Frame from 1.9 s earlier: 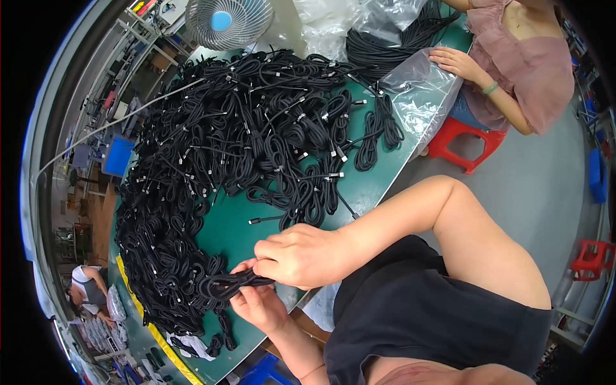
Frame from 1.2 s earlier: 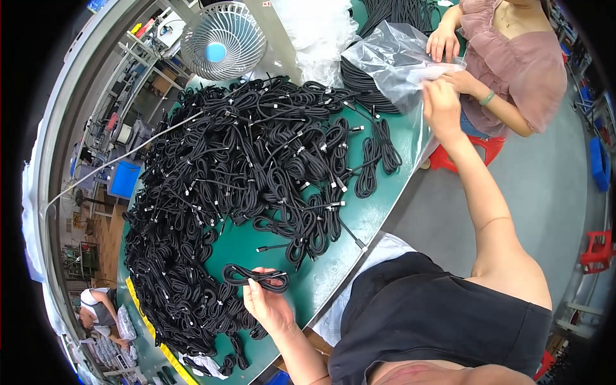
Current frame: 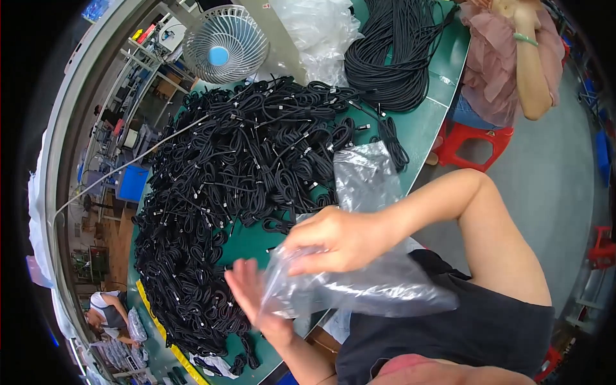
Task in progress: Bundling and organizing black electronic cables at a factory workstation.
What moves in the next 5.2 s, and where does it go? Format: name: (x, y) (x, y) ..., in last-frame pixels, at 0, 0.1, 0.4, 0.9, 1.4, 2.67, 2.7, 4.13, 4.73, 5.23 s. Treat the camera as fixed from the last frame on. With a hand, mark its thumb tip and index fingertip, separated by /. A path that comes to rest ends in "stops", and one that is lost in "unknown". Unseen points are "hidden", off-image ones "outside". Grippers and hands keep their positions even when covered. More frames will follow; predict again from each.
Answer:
clear plastic bag: (351, 265) (337, 271) (320, 277) (310, 278) (306, 280) (260, 322) (255, 321) (243, 342) (190, 261) (199, 263)
coiled black cable: hidden hidden hidden hidden hidden hidden hidden hidden (121, 232) (146, 244)
left hand: (277, 298)/(231, 272) (330, 309)/(262, 264) (274, 290)/(287, 277) (272, 285)/(282, 270) (274, 285)/(282, 265) (252, 337)/(235, 326) (252, 339)/(234, 329) (210, 364)/(201, 354) (138, 292)/(132, 290) (156, 272)/(158, 272)
right hand: (300, 276)/(293, 260) (284, 297)/(275, 275) (289, 84)/(297, 79) (341, 56)/(339, 50) (331, 35)/(332, 30) (258, 311)/(232, 288) (253, 309)/(227, 287) (202, 322)/(189, 324) (137, 237)/(137, 222) (153, 252)/(159, 243)

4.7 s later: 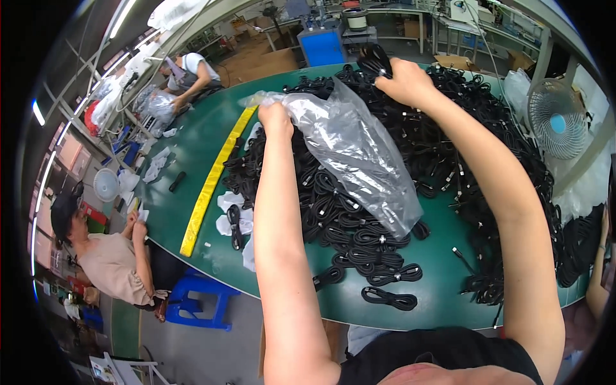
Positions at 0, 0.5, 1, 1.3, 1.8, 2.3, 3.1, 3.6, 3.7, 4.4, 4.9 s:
clear plastic bag: (354, 154) (362, 166) (340, 139) (342, 139) (339, 131) stops
coiled black cable: (375, 64) (364, 98) (330, 44) (316, 107) (330, 106) stops
coiled black cable: (389, 298) (389, 298) (389, 298) (389, 298) (389, 298) (387, 292) (389, 284) (391, 278) stops
coiled black cable: (416, 224) (416, 224) (416, 224) (416, 224) (416, 224) (419, 223) (428, 274) (443, 296) (441, 300) (319, 239) hidden
coiled black cable: hidden hidden hidden hidden hidden hidden hidden (483, 252) (483, 252) (479, 251) (463, 265)
left hand: (281, 103)/(277, 93) (331, 119)/(326, 121) (296, 108)/(293, 106) (303, 118)/(294, 115) (329, 133)/(332, 125) (381, 302)/(393, 284) (411, 284)/(402, 251) (426, 309)/(426, 285) (424, 310)/(424, 289) (322, 272)/(338, 249) (448, 285)/(448, 263)
right hand: (381, 87)/(390, 81) (361, 111)/(367, 112) (326, 66)/(339, 60) (320, 120)/(329, 101) (380, 125)/(382, 118) (428, 244)/(434, 232) (451, 289)/(449, 270) (460, 299)/(463, 276) (461, 301)/(463, 280) (481, 265)/(489, 246) (467, 276)/(473, 255)

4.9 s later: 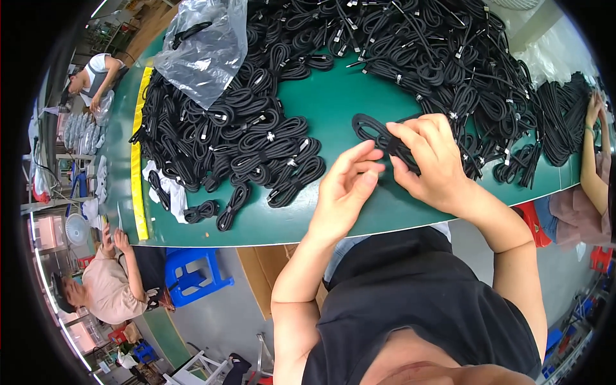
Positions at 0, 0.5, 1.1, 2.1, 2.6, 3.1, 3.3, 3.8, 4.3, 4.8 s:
coiled black cable: (387, 142) (364, 66) (318, 75) (313, 71) (329, 77) (361, 89) (360, 93) (352, 94) (343, 87) (346, 89)
left hand: (375, 174)/(370, 143) (350, 86)/(343, 43) (302, 72)/(319, 59) (316, 77)/(319, 64) (325, 81)/(333, 62) (340, 79)/(366, 81) (354, 87)/(364, 82) (354, 91)/(358, 83) (351, 89)/(351, 77) (354, 90)/(347, 76)
right hand: (404, 157)/(396, 125) (379, 60)/(379, 49) (354, 95)/(356, 80) (357, 95)/(365, 88) (356, 100)/(360, 90) (376, 44)/(378, 40) (378, 45)/(379, 49) (375, 60)/(379, 63) (369, 70)/(372, 66) (366, 74)/(372, 73)

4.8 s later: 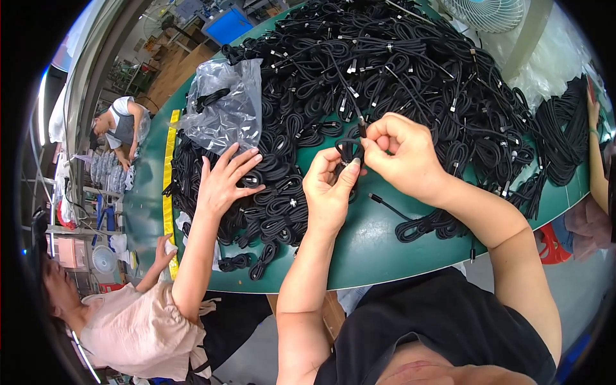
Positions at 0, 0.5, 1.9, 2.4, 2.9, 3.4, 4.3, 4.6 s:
coiled black cable: (350, 162) (352, 161) (382, 147) (387, 162) (390, 177) (397, 184) (381, 159) (266, 168)
left hand: (358, 162)/(351, 148) (358, 164)/(350, 149) (355, 159)/(367, 149) (390, 177)/(399, 172) (374, 184)/(400, 185) (376, 193)/(394, 196) (385, 180)/(386, 184) (252, 167)/(274, 146)
right hand: (366, 147)/(371, 145) (365, 153)/(368, 151) (395, 92)/(380, 113) (385, 88)/(370, 108) (382, 89)/(363, 120) (379, 108)/(362, 136) (373, 87)/(360, 113) (379, 84)/(368, 77)

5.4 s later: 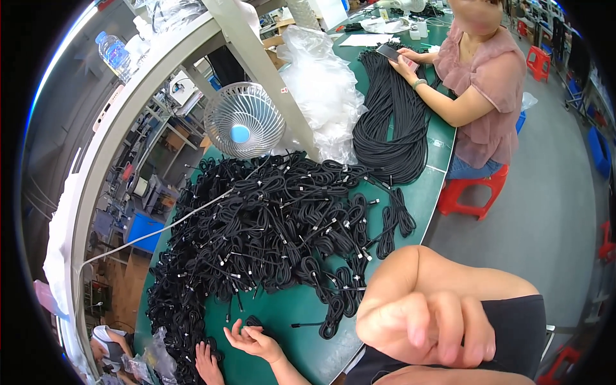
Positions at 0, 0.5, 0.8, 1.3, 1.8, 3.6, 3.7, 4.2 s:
left hand: (247, 328)/(223, 327) (251, 329)/(227, 329) (254, 325)/(231, 324) (254, 329)/(231, 329) (258, 324)/(235, 323) (247, 323)/(242, 317) stops
right hand: (479, 355)/(490, 354) (429, 383)/outside outside outside outside (267, 321)/(261, 317) (267, 321)/(261, 316) (272, 322)/(265, 318)

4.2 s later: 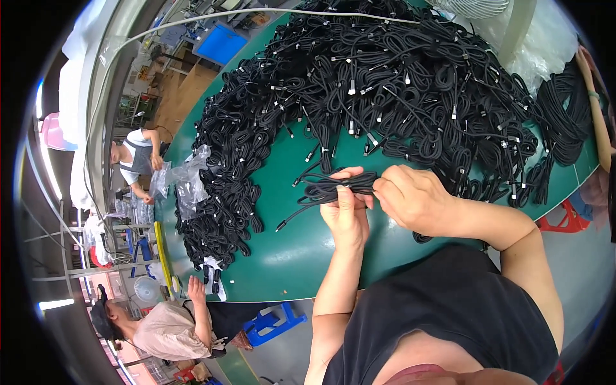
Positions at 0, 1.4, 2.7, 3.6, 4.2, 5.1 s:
coiled black cable: (342, 188) (368, 195) (352, 193) (386, 205) (405, 199) (271, 199)
left hand: (345, 190)/(349, 175) (336, 192)/(362, 170) (351, 200)/(356, 181) (360, 202)/(394, 192) (398, 210)/(414, 213) (266, 224)/(288, 201)
right hand: (388, 198)/(386, 190) (393, 195)/(390, 183) (392, 206)/(395, 200) (392, 179)/(380, 160) (396, 131)/(384, 152) (503, 130)/(511, 103)

